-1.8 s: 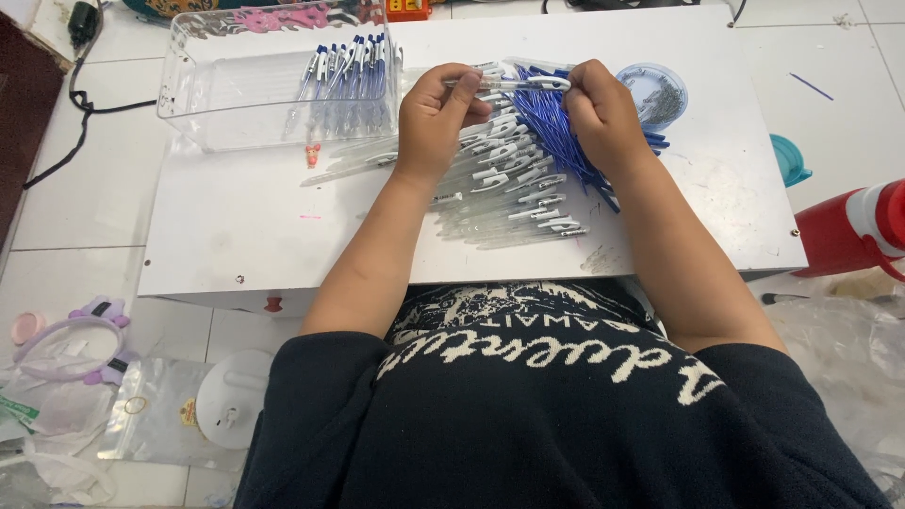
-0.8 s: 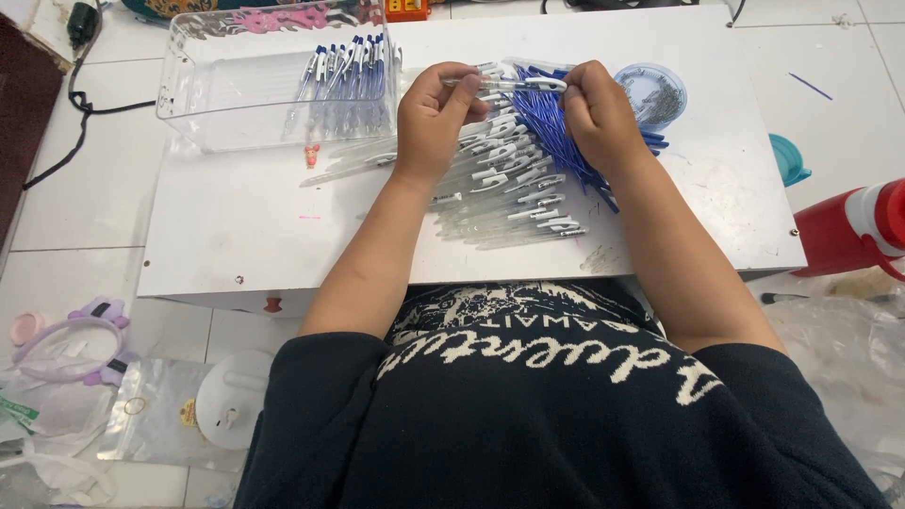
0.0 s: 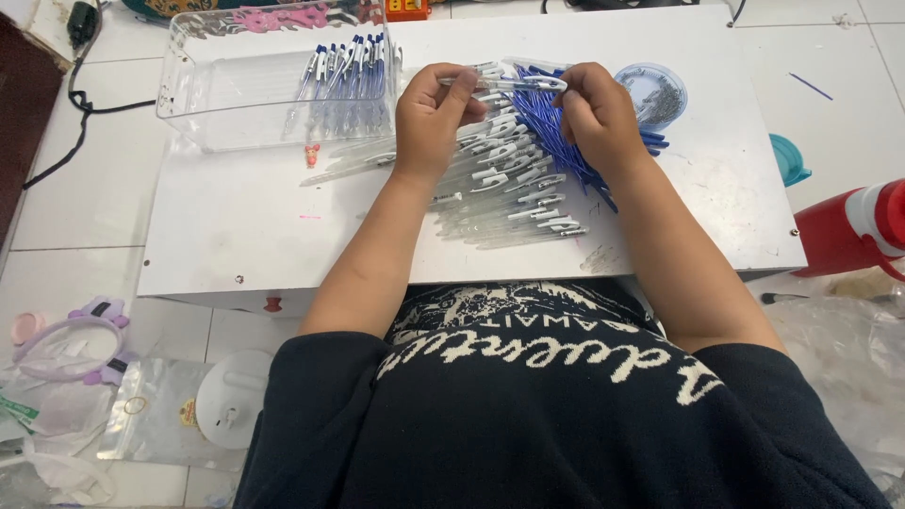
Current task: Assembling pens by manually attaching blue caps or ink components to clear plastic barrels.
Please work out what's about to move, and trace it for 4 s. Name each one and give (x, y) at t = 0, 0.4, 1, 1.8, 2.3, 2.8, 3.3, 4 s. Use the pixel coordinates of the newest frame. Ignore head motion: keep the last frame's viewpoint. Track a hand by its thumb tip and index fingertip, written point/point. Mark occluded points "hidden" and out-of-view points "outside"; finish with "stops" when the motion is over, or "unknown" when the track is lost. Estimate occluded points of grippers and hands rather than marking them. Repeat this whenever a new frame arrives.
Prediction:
right hand: (574, 97)/(560, 90) (571, 91)/(565, 88) (581, 91)/(571, 99) (574, 91)/(574, 97) (577, 94)/(572, 100) (569, 88)/(563, 83) (566, 92)/(563, 99) (569, 95)/(568, 109)

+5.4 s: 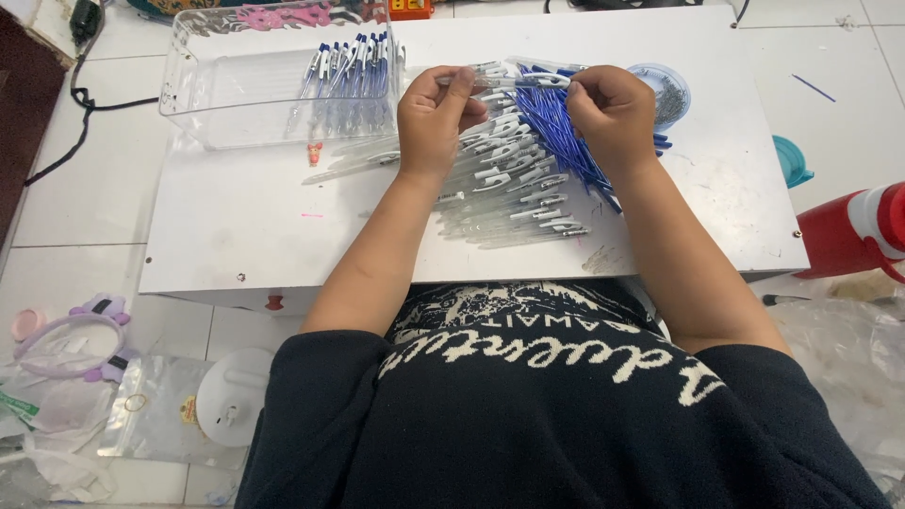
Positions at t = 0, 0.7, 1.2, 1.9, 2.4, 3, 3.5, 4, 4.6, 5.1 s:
clear pen barrel with white clip: (505, 81) (498, 77) (495, 79) (487, 80) (478, 80) (465, 76) (468, 77) (467, 76) (467, 80) (491, 85)
blue ink refill: hidden hidden hidden hidden (576, 127) (600, 64) (585, 55) (524, 68) (459, 82) (483, 86)
left hand: (468, 73)/(470, 74) (461, 67)/(464, 70) (457, 66)/(460, 71) (444, 67)/(446, 68) (441, 68)/(442, 70) (425, 66)/(430, 73) (431, 71)/(435, 75) (428, 68)/(435, 72) (433, 76)/(441, 81) (444, 75)/(449, 85)
right hand: (575, 89)/(565, 100) (606, 83)/(593, 91) (573, 87)/(565, 85) (575, 113)/(578, 102) (559, 138)/(570, 138) (638, 45)/(622, 51) (653, 34)/(636, 34) (591, 105)/(603, 107) (585, 81)/(584, 74) (570, 87)/(564, 81)

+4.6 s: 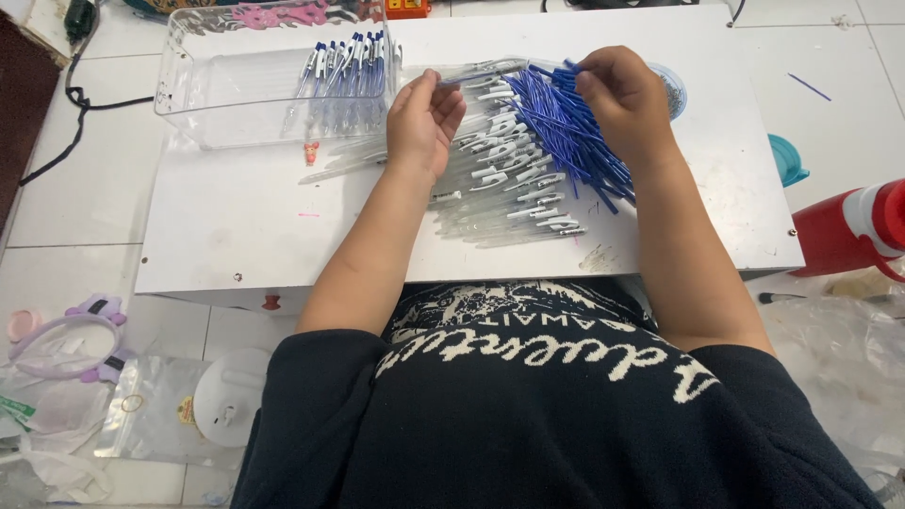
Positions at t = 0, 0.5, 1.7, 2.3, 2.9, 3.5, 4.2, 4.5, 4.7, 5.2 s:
clear pen barrel with white clip: (464, 76) (487, 81) (500, 80) (519, 87) (521, 90) (333, 28) (268, 133) stops
blue ink refill: (455, 79) (480, 83) (494, 80) (510, 88) (513, 91) hidden hidden hidden hidden hidden
blue pen plunger cap: (574, 66) (558, 77) (567, 76) (582, 79) hidden hidden hidden hidden hidden hidden
left hand: (430, 73)/(438, 78) (441, 72)/(446, 82) (458, 69)/(462, 72) (479, 82)/(484, 83) (486, 86)/(489, 89) (309, 43)/(316, 41) (477, 63)/outside (549, 127)/(564, 112) (515, 127)/(531, 140) (545, 105)/(542, 116)
right hand: (582, 78)/(580, 71) (566, 84)/(560, 78) (575, 80)/(577, 76) (588, 67)/(587, 91) (597, 52)/(588, 106) (604, 278)/(582, 273) (596, 286)/(593, 266) (614, 300)/(608, 281) (623, 300)/(614, 283) (627, 251)/(615, 247)

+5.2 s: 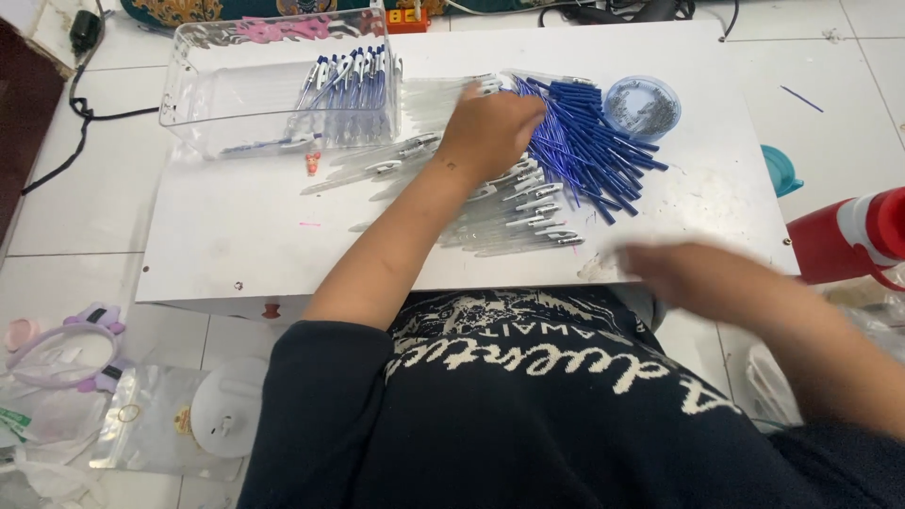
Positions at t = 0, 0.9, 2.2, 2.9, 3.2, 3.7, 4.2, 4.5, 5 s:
left hand: (541, 116)/(538, 127) (477, 116)/(502, 72) (462, 105)/(492, 63) (465, 112)/(502, 82) (465, 118)/(500, 79) (470, 119)/(500, 81) (477, 116)/(509, 86) stops
right hand: (623, 259)/(611, 255) (526, 143)/(532, 137) (635, 102)/(625, 99) (621, 99)/(628, 92) (625, 95)/(633, 88) (635, 101)/(628, 108) (635, 106)/(634, 112) (632, 107)/(630, 111) (650, 83)/(644, 77)

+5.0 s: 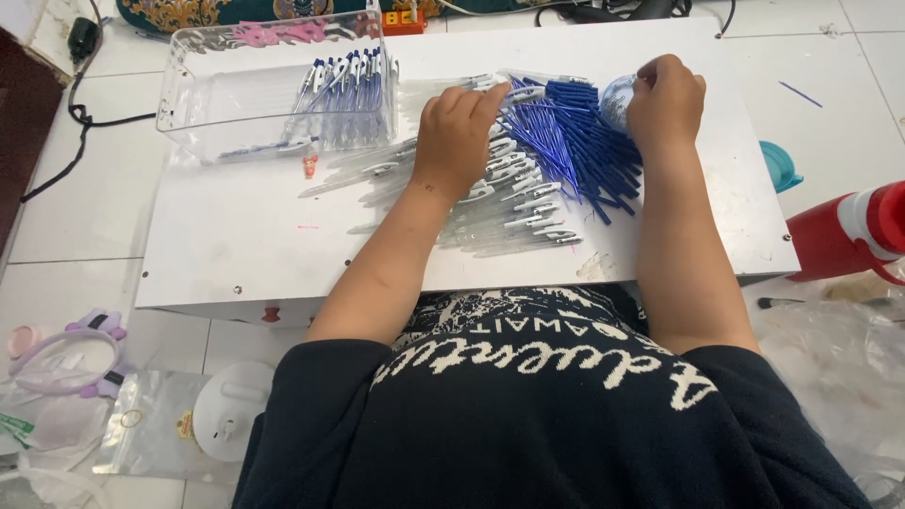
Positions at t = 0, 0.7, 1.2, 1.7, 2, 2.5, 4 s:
clear pen barrel with white clip: (489, 102) (490, 105) (471, 104) (465, 102) (463, 100) (466, 102) (482, 104)
left hand: (476, 115)/(506, 88) (473, 124)/(506, 90) (463, 118)/(490, 85) (456, 116)/(481, 80) (453, 114)/(477, 81) (454, 114)/(480, 81) (472, 121)/(499, 93)
right hand: (648, 81)/(642, 75) (560, 89)/(549, 82) (550, 105)/(553, 85) (579, 81)/(570, 82) (583, 77)/(572, 80) (588, 75)/(572, 78) (554, 97)/(549, 90)

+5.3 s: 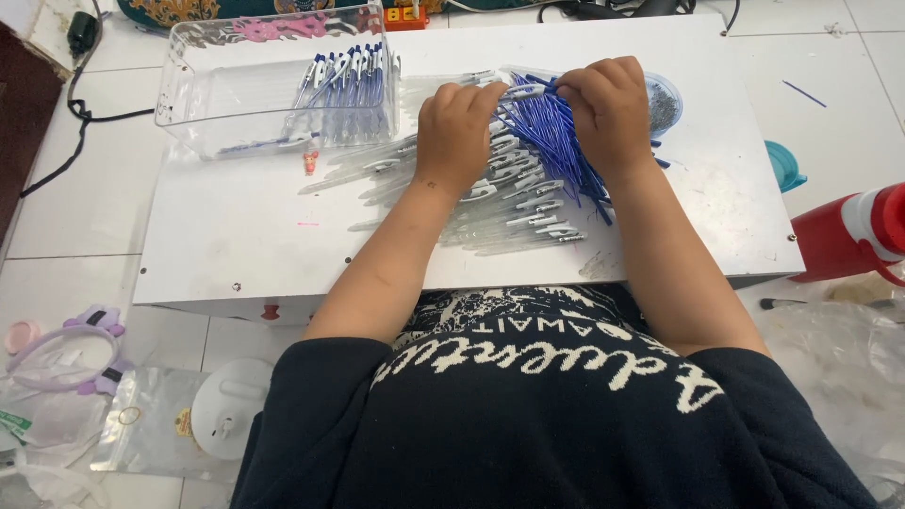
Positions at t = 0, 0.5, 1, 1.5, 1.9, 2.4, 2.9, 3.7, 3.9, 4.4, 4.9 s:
clear pen barrel with white clip: (488, 100) (489, 107) (495, 105) (337, 35) hidden hidden hidden hidden hidden hidden hidden
blue pen plunger cap: (553, 88) (547, 107) (556, 104) hidden hidden hidden hidden hidden hidden hidden hidden
left hand: (473, 115)/(503, 90) (486, 120)/(516, 100) (494, 116)/(517, 101) (344, 54)/(325, 29) (419, 105)/(422, 116) (407, 150)/(424, 143) (447, 111)/(469, 101) (466, 111)/(476, 96) (465, 113)/(476, 94) (482, 116)/(489, 93) (493, 121)/(508, 100)
right hand: (565, 82)/(559, 85) (550, 100)/(547, 78) (561, 89)/(558, 128) (617, 58)/(628, 42) (657, 52)/(652, 62) (652, 78)/(652, 83) (635, 94)/(632, 98) (638, 96)/(638, 87) (643, 94)/(637, 97) (636, 66)/(627, 64) (529, 111)/(518, 97)

